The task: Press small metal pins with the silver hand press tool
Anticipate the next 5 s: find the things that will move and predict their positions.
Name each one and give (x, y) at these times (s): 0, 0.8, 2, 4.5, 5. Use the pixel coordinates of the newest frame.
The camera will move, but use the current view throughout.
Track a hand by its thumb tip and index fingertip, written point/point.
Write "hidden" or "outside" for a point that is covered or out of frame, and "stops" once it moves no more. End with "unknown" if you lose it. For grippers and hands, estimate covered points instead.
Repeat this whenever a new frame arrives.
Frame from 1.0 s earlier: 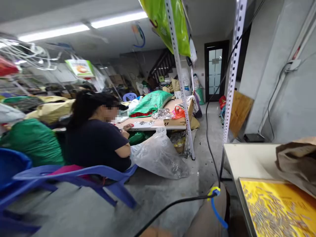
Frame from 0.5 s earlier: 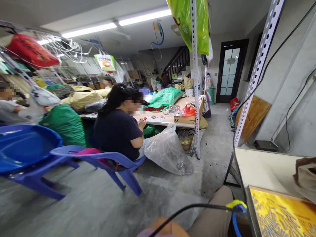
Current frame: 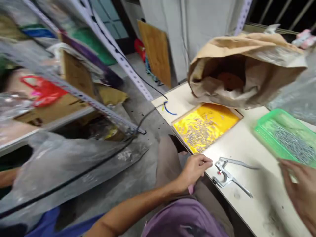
small metal pin: (212, 163) (220, 173) (217, 174) hidden hidden
left hand: (212, 162)/(212, 163) (220, 173)/(217, 177) (215, 176)/(214, 180) unknown
right hand: (278, 169)/(273, 162) (248, 192)/(239, 181) (254, 172)/(244, 162) unknown

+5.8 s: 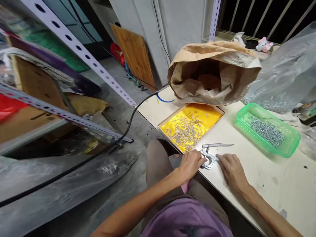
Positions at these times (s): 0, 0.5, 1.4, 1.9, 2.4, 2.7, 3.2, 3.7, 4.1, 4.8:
silver hand press tool: (211, 157) (214, 159) (224, 159) (222, 158) (223, 159) (221, 158) (221, 159) (219, 160) (219, 163) (222, 172)
small metal pin: hidden hidden hidden hidden hidden (213, 154) (214, 160) (212, 161) (211, 167) (214, 175)
left hand: (203, 157)/(199, 160) (208, 156)/(206, 152) (209, 113)/(208, 116) (199, 121)/(199, 124) (201, 123)/(202, 125) (212, 152)/(211, 153) (213, 160)/(212, 162) (211, 163)/(209, 165) (211, 170)/(208, 171) (211, 178)/(211, 179)
right hand: (221, 160)/(216, 154) (224, 164)/(217, 159) (233, 167)/(227, 161) (231, 167)/(227, 161) (231, 165)/(227, 162) (230, 164)/(226, 164) (230, 166)/(226, 166) (230, 167)/(226, 166) (229, 162)/(226, 160) (233, 157)/(232, 157)

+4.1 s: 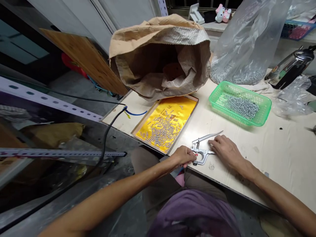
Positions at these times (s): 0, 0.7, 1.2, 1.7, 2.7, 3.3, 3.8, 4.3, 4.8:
silver hand press tool: (203, 150) (208, 157) (210, 157) (210, 158) (198, 145) (205, 141) (203, 144) (200, 141) (197, 149)
small metal pin: (196, 156) (200, 163) (203, 164) (203, 164) hidden hidden hidden hidden hidden
left hand: (196, 159)/(194, 160) (198, 166)/(197, 168) (201, 167)/(200, 169) (201, 167)/(200, 169) (213, 147)/(212, 146) (211, 146)/(207, 141) (215, 158)/(214, 151) (170, 148)/(174, 147) (160, 125)/(161, 129)
right hand: (212, 146)/(210, 145) (216, 140)/(215, 140) (218, 140)/(220, 144) (221, 144)/(223, 148) unknown

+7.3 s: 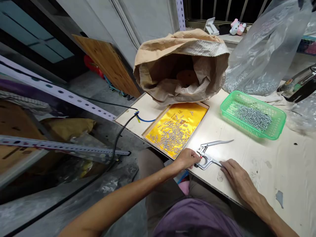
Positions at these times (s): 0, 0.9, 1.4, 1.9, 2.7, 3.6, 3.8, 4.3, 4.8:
small metal pin: (200, 158) (199, 165) hidden hidden hidden hidden hidden hidden hidden
left hand: (200, 159)/(199, 162) (199, 168)/(196, 170) (203, 163)/(200, 163) (217, 162)/(217, 158) (223, 169)/(226, 158) (179, 126)/(181, 128) (185, 124)/(185, 126) (184, 126)/(186, 129) (201, 155)/(199, 156)
right hand: (223, 167)/(219, 164) (219, 168)/(219, 142) (220, 165)/(220, 153) (223, 160)/(222, 161) unknown

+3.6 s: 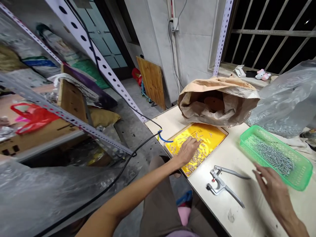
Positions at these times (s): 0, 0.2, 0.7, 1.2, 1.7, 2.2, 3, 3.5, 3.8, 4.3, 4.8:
silver hand press tool: (223, 183) (223, 183) (223, 183) (222, 186) (222, 186) (222, 185) (221, 192) (219, 189) (219, 190) (220, 190) (221, 194)
small metal pin: hidden hidden hidden (214, 184) (213, 186) (213, 186) (212, 198) (212, 200) stops
left hand: (198, 146)/(198, 148) (202, 145)/(201, 147) (202, 148)/(202, 151) (213, 183)/(211, 184) (212, 187)/(210, 186) (211, 190)/(208, 189) (210, 200)/(208, 201) (210, 202)/(209, 201) (211, 201)/(208, 203) (215, 206)/(211, 206) (212, 205)/(211, 206)
right hand: (256, 174)/(252, 163) (236, 189)/(231, 180) (234, 196)/(227, 190) (237, 199)/(229, 194) (237, 200)/(229, 193) (238, 200)/(230, 196) (233, 205)/(224, 193) (218, 207)/(212, 199) (218, 210)/(211, 199) (220, 210)/(211, 200) (236, 180)/(232, 178)

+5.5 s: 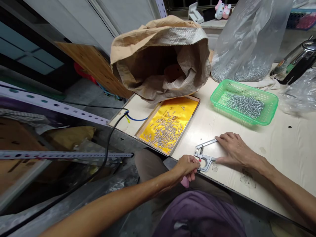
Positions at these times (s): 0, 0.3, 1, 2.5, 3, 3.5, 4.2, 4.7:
silver hand press tool: (207, 156) (208, 157) (212, 152) (206, 145) (200, 149) (200, 148) stops
left hand: (200, 165)/(198, 166) (201, 165)/(198, 166) (215, 161)/(220, 145) (221, 171)/(220, 162) (175, 128)/(177, 129) (181, 125)/(181, 128) (194, 151)/(192, 155) (194, 153)/(192, 154)
right hand: (215, 157)/(214, 139) (220, 161)/(217, 142) (219, 161)/(218, 146) (191, 149)/(193, 151) (225, 101)/(225, 101) (210, 153)/(207, 151) (213, 154)/(212, 156) (214, 154)/(212, 156)

